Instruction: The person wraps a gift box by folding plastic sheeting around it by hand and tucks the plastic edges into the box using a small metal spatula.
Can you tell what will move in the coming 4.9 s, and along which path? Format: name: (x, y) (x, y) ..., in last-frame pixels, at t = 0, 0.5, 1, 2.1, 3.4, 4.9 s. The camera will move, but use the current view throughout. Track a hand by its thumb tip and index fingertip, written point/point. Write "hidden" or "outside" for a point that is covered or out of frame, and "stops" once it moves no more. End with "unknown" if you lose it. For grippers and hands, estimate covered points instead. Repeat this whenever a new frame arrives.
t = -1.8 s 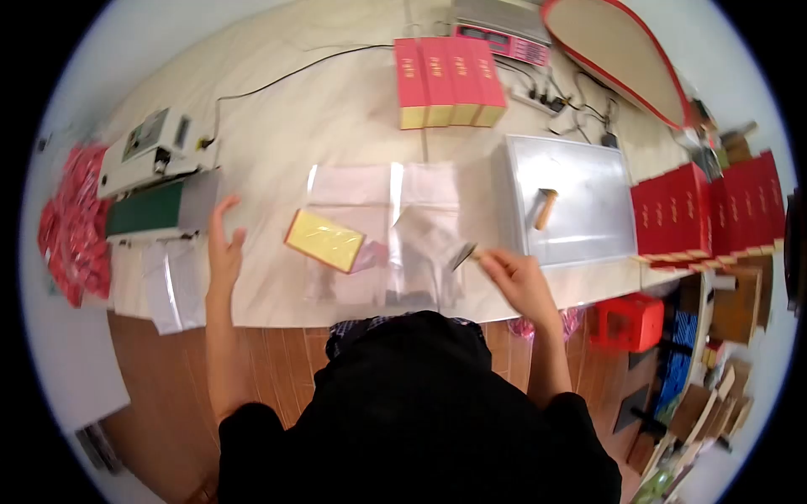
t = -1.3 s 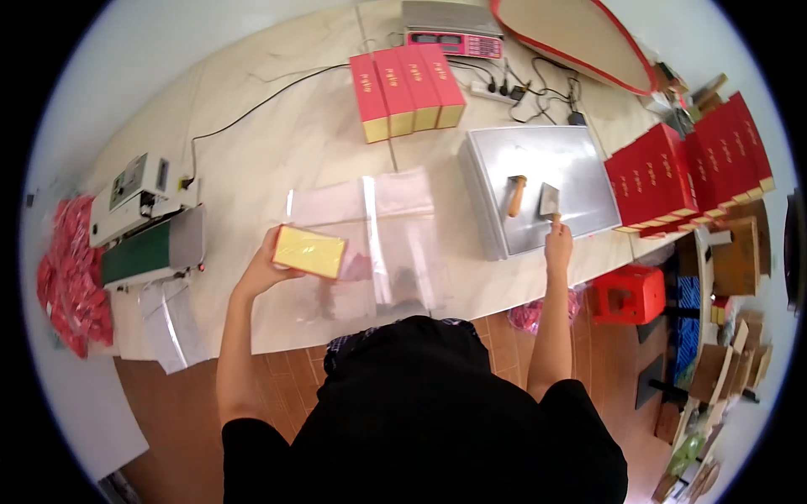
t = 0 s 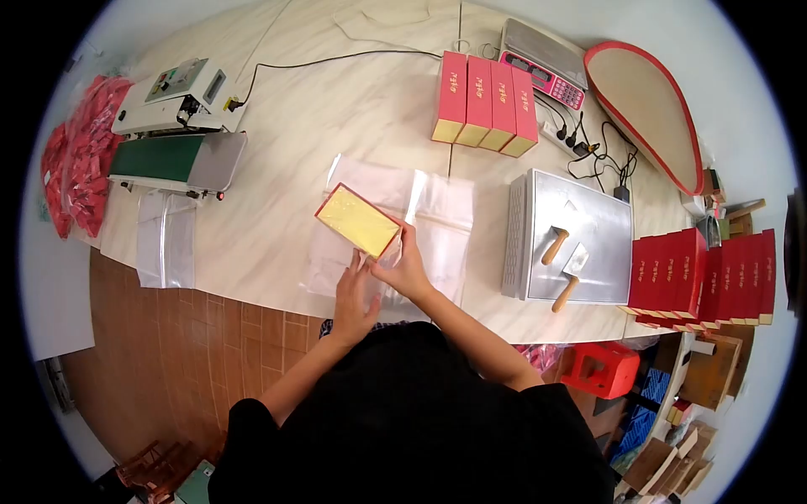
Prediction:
metal spatula with wooden handle: (561, 231) (561, 233) (541, 224) (404, 258) (434, 270) (380, 246)
left hand: (375, 294)/(362, 260) (341, 228)/(343, 224) (384, 245)/(377, 243) (352, 227)/(354, 220) (343, 232)/(350, 224) (358, 236)/(353, 234)
right hand: (367, 260)/(390, 215) (547, 241)/(557, 241) (544, 241)/(543, 245) (425, 278)/(427, 263) (460, 287)/(460, 271) (396, 262)/(394, 248)

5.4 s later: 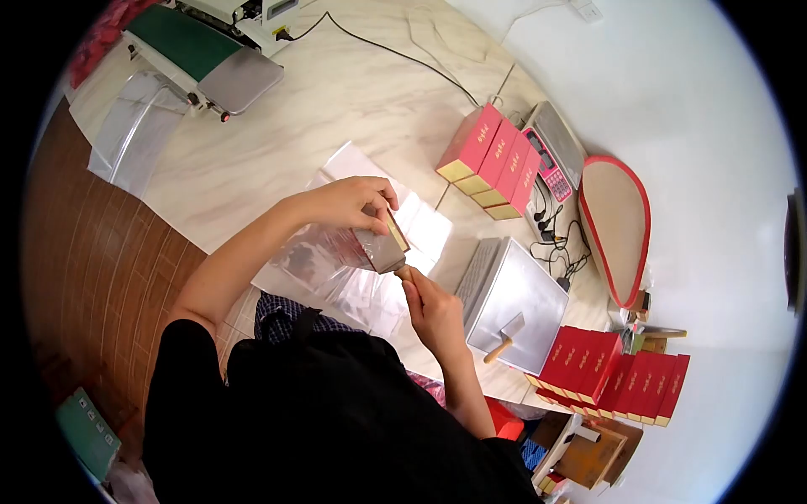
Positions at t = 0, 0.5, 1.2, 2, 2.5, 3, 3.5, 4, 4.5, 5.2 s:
red gift box with gold ends, wrapped in film: (373, 234) (375, 232) (366, 228) (370, 230) (365, 229) (367, 228) (369, 229) (369, 227) (354, 220) (357, 241)
metal spatula with wooden handle: (393, 260) (414, 299) (400, 260) (423, 300) (393, 255) (391, 246) (392, 249) (388, 243) (512, 302) (504, 307)
left hand: (381, 234)/(376, 230) (380, 232)/(378, 225) (354, 169)/(375, 179) (340, 161)/(361, 177) (322, 161)/(358, 179) (320, 160)/(350, 188) (325, 157)/(346, 189) (331, 155)/(351, 188) (316, 200)/(332, 190) (322, 202)/(329, 210)
right hand: (404, 285)/(406, 270) (437, 320)/(438, 308) (418, 285)/(420, 274) (439, 323)/(441, 314) (410, 280)/(412, 274) (400, 269)/(408, 269) (401, 270)/(410, 272) (402, 266)/(411, 267) (513, 309)/(502, 315) (348, 270)/(385, 246)

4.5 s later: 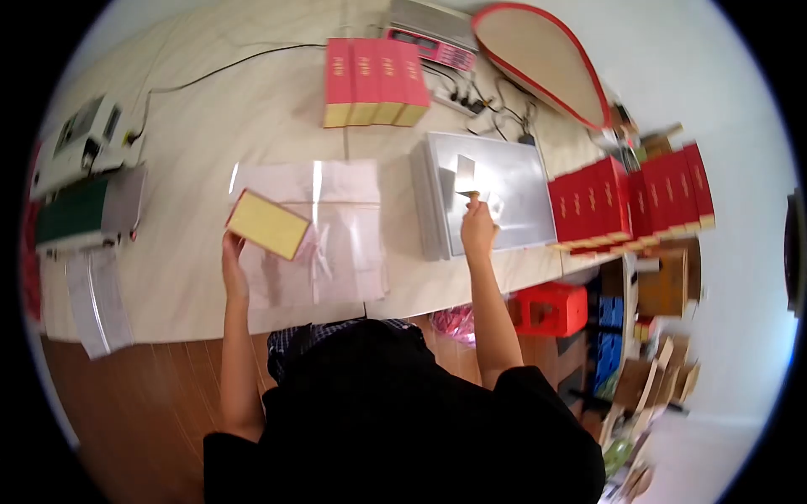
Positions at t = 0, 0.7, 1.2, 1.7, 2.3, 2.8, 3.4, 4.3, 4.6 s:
red gift box with gold ends, wrapped in film: (269, 227) (287, 240) (272, 146) (306, 82) (313, 85) stops
red gift box with gold lettering: (614, 198) (614, 198) (614, 198) (614, 198) (614, 198) (614, 198) (611, 192) (357, 271) (295, 256)
left hand: (220, 239)/(234, 219) (230, 235)/(248, 234) (229, 226)/(225, 208) (223, 224)/(221, 209) (226, 224)/(220, 209) (223, 229)/(207, 220) (248, 275)/(228, 260) (348, 255)/(376, 264) (279, 237)/(299, 240)
right hand: (472, 197)/(469, 208) (296, 269)/(310, 226) (267, 144)/(296, 120) (303, 79)/(309, 61) (464, 202)/(476, 184) (594, 225)/(623, 229) (604, 196)/(624, 191) (372, 312)/(379, 268) (327, 263)/(337, 242)

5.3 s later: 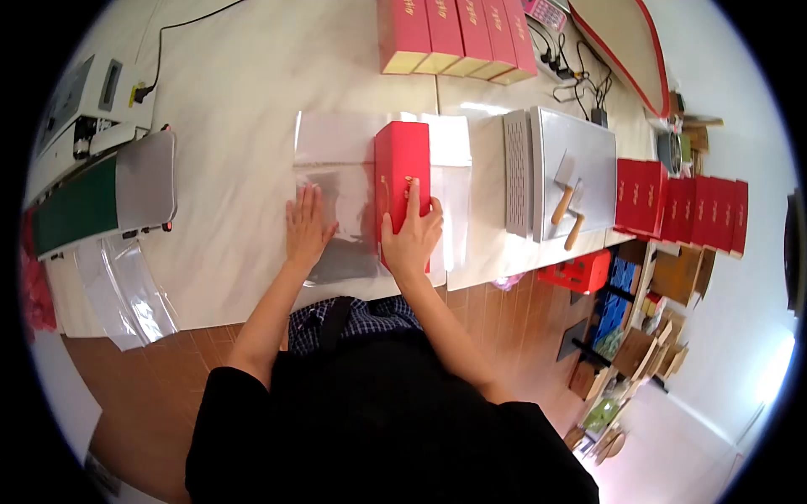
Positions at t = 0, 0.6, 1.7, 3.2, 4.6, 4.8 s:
red gift box with gold lettering: (403, 193) (402, 194) (400, 193) (403, 201) (385, 275) (387, 278)
right hand: (390, 218)/(419, 181) (387, 217)/(416, 181) (388, 241)/(416, 206) (406, 261)/(413, 268) (409, 294)/(381, 278) (408, 295)/(382, 280)

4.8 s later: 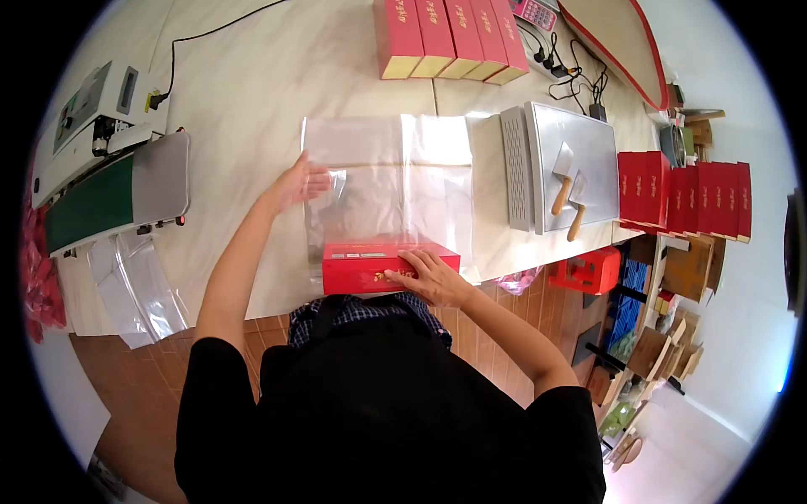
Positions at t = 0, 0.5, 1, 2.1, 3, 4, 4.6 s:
red gift box with gold lettering: (390, 268) (390, 264) (386, 231) (388, 224) (377, 222) (378, 224) (385, 226)
clear plastic wrapping sheet: (387, 222) (391, 219) (394, 230) (399, 234) (378, 233) (382, 237) (398, 237)
left hand: (304, 149)/(327, 170) (379, 187)/(377, 187) (374, 204)/(383, 196) (331, 214)/(340, 199) (298, 195)/(301, 207) (344, 240)/(356, 217) (345, 246)/(354, 206)
right hand: (411, 287)/(384, 270) (409, 287)/(385, 268) (401, 247)/(376, 227) (397, 240)/(387, 214) (397, 240)/(386, 216) (397, 245)/(389, 220) (443, 256)/(458, 238)

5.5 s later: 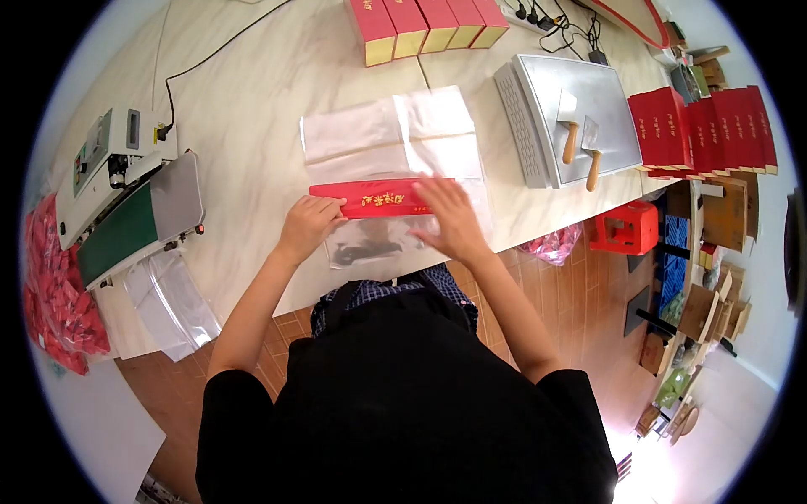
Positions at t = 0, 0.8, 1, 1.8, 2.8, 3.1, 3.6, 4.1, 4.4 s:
left hand: (343, 221)/(336, 211) (331, 216)/(324, 210) stops
right hand: (421, 222)/(423, 184) (454, 206)/(457, 204) (468, 199)/(473, 195) (446, 208)/(453, 187) (400, 199)/(405, 194) (399, 201)/(405, 196) (443, 199)/(446, 195) stops

